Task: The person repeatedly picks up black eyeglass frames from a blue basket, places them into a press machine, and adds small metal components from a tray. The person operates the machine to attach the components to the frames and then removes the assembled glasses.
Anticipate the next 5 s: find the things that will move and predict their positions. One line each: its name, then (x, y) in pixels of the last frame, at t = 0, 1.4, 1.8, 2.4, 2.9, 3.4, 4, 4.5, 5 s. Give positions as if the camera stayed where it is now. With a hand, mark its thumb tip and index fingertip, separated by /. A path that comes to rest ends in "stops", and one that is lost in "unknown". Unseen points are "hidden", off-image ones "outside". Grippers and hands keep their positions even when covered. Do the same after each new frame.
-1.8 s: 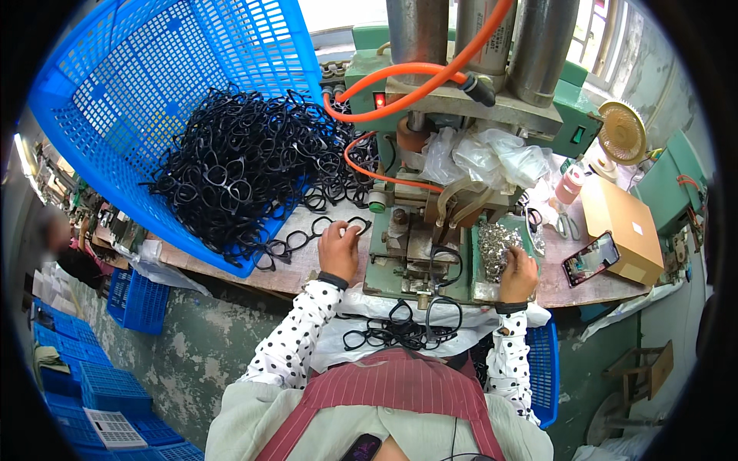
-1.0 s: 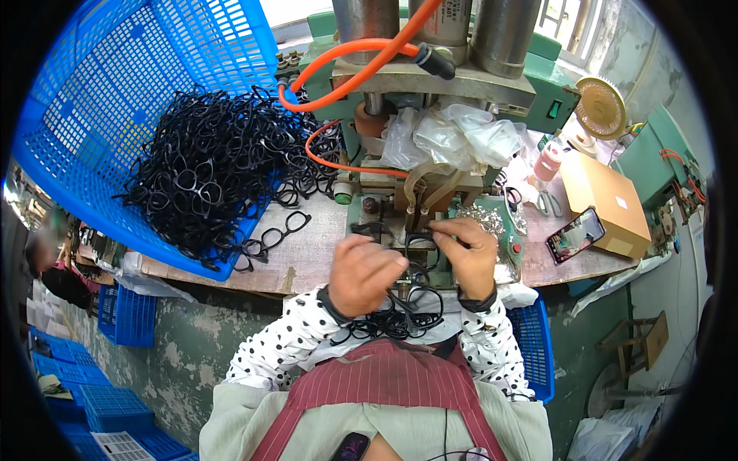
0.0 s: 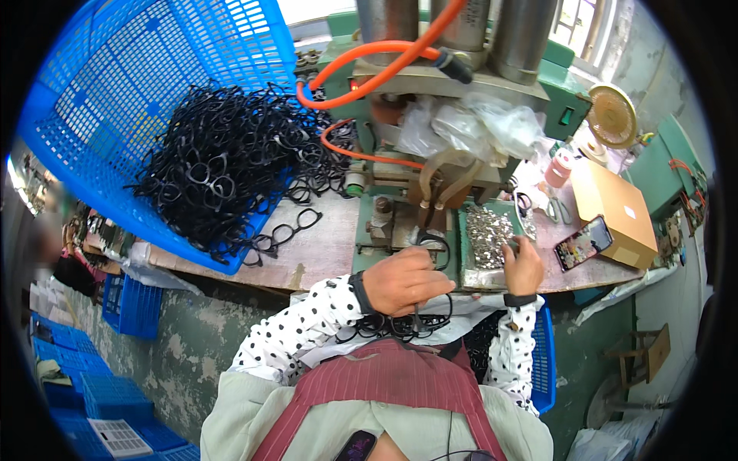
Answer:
black eyeglass frame: (295, 226) (368, 229) (413, 252) (392, 277) (434, 282) stops
bunch of black eyeglass frames: hidden hidden hidden hidden hidden (273, 147) (314, 163) (322, 216) (323, 230)
left hand: (428, 296)/(452, 285) (380, 255)/(394, 243) (425, 293)/(440, 282) (395, 264)/(413, 246) (422, 292)/(449, 280) (325, 175)/(315, 155) (320, 163)/(315, 156) (312, 196)/(312, 193) (311, 217)/(313, 213)
right hand: (505, 248)/(513, 241) (476, 226)/(477, 220) (438, 232)/(447, 218) (430, 225)/(449, 212) (488, 238)/(496, 233) (499, 245)/(503, 244) (508, 247)/(511, 241) (503, 239)/(505, 235) (501, 241)/(500, 235)

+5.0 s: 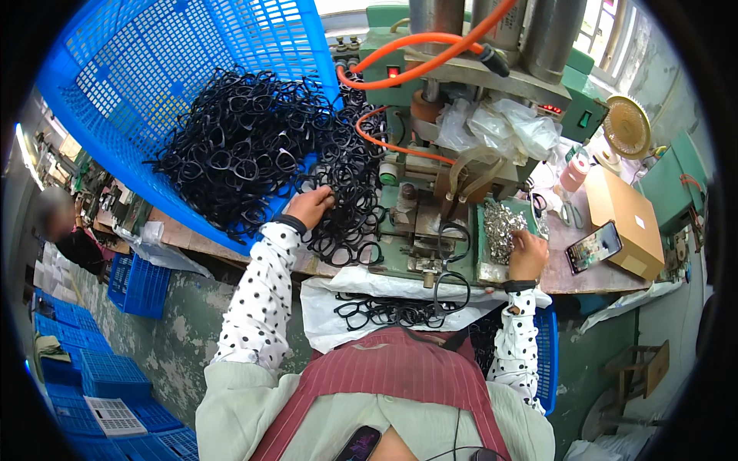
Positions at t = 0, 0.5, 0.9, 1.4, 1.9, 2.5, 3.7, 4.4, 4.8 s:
black eyeglass frame: hidden (379, 210) (389, 197) (446, 272) (450, 270) (450, 270) hidden hidden hidden
black eyeglass frame: hidden hidden hidden hidden hidden (301, 225) (447, 276) stops
left hand: (332, 204)/(334, 200) (377, 198)/(378, 187) (397, 200)/(405, 185) (441, 279)/(464, 268) (407, 258)/(409, 243) (317, 220)/(313, 225) (444, 285)/(469, 273) (420, 264)/(421, 239) (350, 197)/(339, 196)
right hand: (515, 240)/(515, 234) (460, 222)/(473, 211) (449, 215)/(472, 202) (520, 247)/(527, 240) (522, 241)/(523, 239) (521, 241)/(521, 237) (498, 217)/(515, 205) (521, 234)/(524, 236) (516, 236)/(520, 237)

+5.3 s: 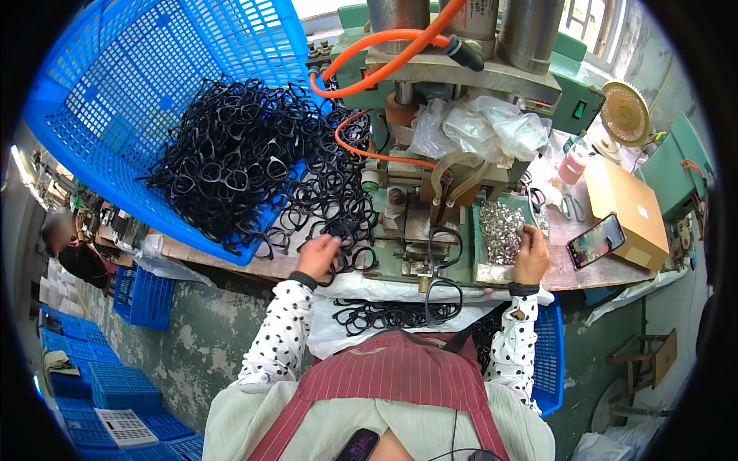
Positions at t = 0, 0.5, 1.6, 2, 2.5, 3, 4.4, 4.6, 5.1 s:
black eyeglass frame: hidden (333, 228) (443, 273) (442, 276) (445, 276) (445, 276) hidden hidden hidden
black eyeglass frame: (351, 262) (351, 262) (351, 262) (351, 262) (351, 262) (336, 235) (443, 276) stops
left hand: (338, 236)/(333, 249) (340, 231)/(334, 240) (433, 284)/(457, 274) (434, 287)/(460, 276) (367, 278)/(376, 268) (342, 241)/(345, 230) (436, 288)/(462, 276) (436, 288)/(462, 276) (324, 238)/(314, 237)
right hand: (524, 233)/(526, 231) (513, 239)/(514, 236) (508, 216)/(522, 200) (507, 253)/(518, 248) (519, 240)/(520, 237) (515, 240)/(516, 233) (504, 238)/(514, 232) (507, 234)/(511, 232) (514, 233)/(516, 229)

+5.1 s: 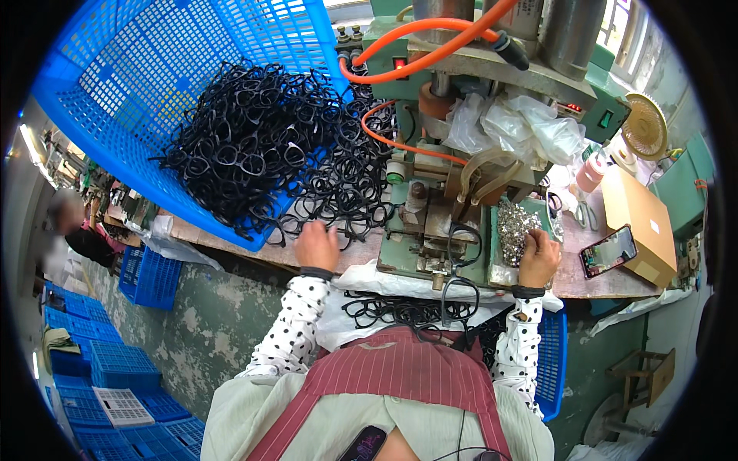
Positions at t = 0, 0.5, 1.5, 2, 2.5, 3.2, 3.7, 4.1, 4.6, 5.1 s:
black eyeglass frame: (329, 239) (341, 249) (458, 278) (459, 274) (457, 272) (457, 272) (457, 272) hidden hidden hidden
black eyeglass frame: hidden hidden hidden hidden (338, 210) (372, 212) (436, 248) (388, 177) (454, 278) (460, 273)
left hand: (337, 228)/(327, 227) (344, 235)/(329, 241) (450, 289)/(471, 277) (452, 282)/(478, 272) (343, 206)/(335, 202) (371, 210)/(366, 192) (452, 293)/(472, 280) (407, 201)/(409, 180) (455, 284)/(478, 273) (437, 277)/(451, 263)
right hand: (529, 236)/(531, 232) (516, 228)/(516, 221) (487, 218)/(505, 198) (522, 238)/(526, 237) (531, 232)/(534, 228) (488, 230)/(491, 220) (457, 218)/(481, 196) (459, 214)/(483, 203) (535, 240)/(543, 236) (524, 239)/(527, 238)

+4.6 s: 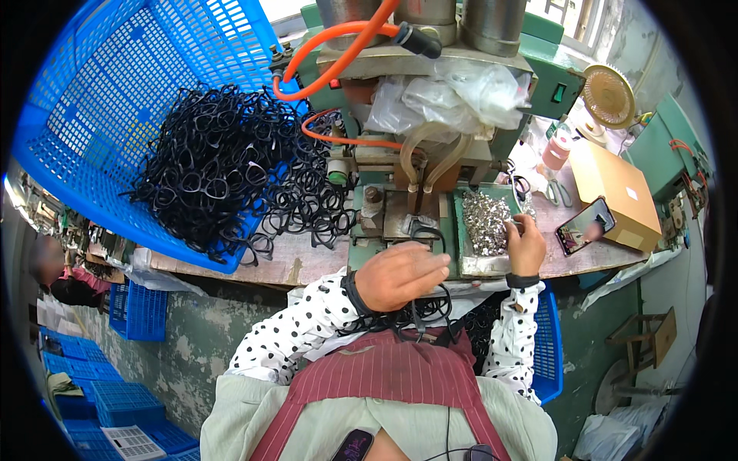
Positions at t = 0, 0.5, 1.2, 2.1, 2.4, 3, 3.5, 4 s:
black eyeglass frame: hidden hidden (289, 214) (339, 164) (408, 266) (429, 270) (416, 272) (416, 272)
black eyeglass frame: hidden hidden hidden hidden hidden hidden (304, 231) (284, 244)
left hand: (424, 282)/(445, 268) (405, 277)/(416, 262) (297, 224)/(298, 215) (337, 181)/(342, 168) (402, 268)/(424, 253) (421, 281)/(447, 270) (306, 212)/(309, 220) (293, 218)/(292, 212)
right hand: (506, 225)/(515, 220) (495, 226)/(497, 224) (505, 223)/(507, 214) (418, 217)/(441, 192) (429, 214)/(452, 191) (491, 224)/(495, 221) (493, 221)/(495, 216) (472, 218)/(473, 212)

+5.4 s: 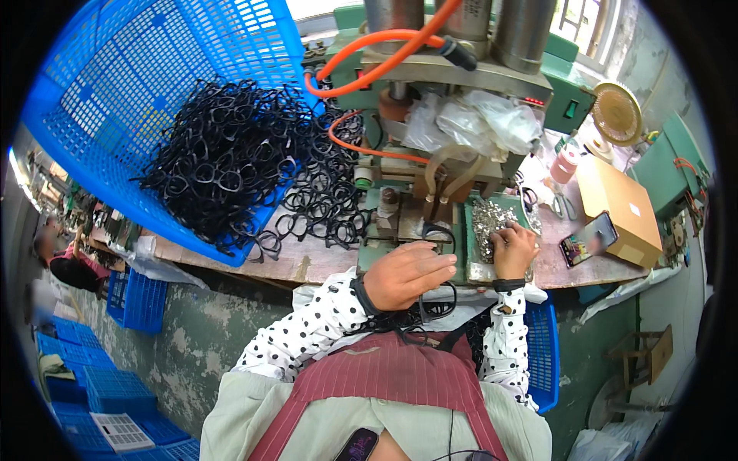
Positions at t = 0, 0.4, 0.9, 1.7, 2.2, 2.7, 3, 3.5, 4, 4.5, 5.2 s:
black eyeglass frame: hidden hidden (324, 216) (367, 195) (367, 164) (374, 171) (375, 170) (360, 164) (437, 270) stops
left hand: (430, 280)/(452, 270) (374, 239)/(375, 224) (334, 215)/(333, 207) (362, 201)/(360, 188) (362, 175)/(364, 166) (368, 183)/(369, 174) (367, 180)/(371, 170) (361, 180)/(367, 169) (428, 279)/(452, 270) (428, 280)/(451, 270) (314, 229)/(317, 222)
right hand: (495, 236)/(501, 234) (504, 229)/(507, 227) (513, 227)/(515, 223) (461, 218)/(464, 207) (447, 223)/(448, 214) (430, 222)/(448, 207) (426, 218)/(452, 202) (428, 214)/(449, 204) (502, 213)/(513, 205) (502, 230)/(505, 230) (508, 232)/(508, 228)

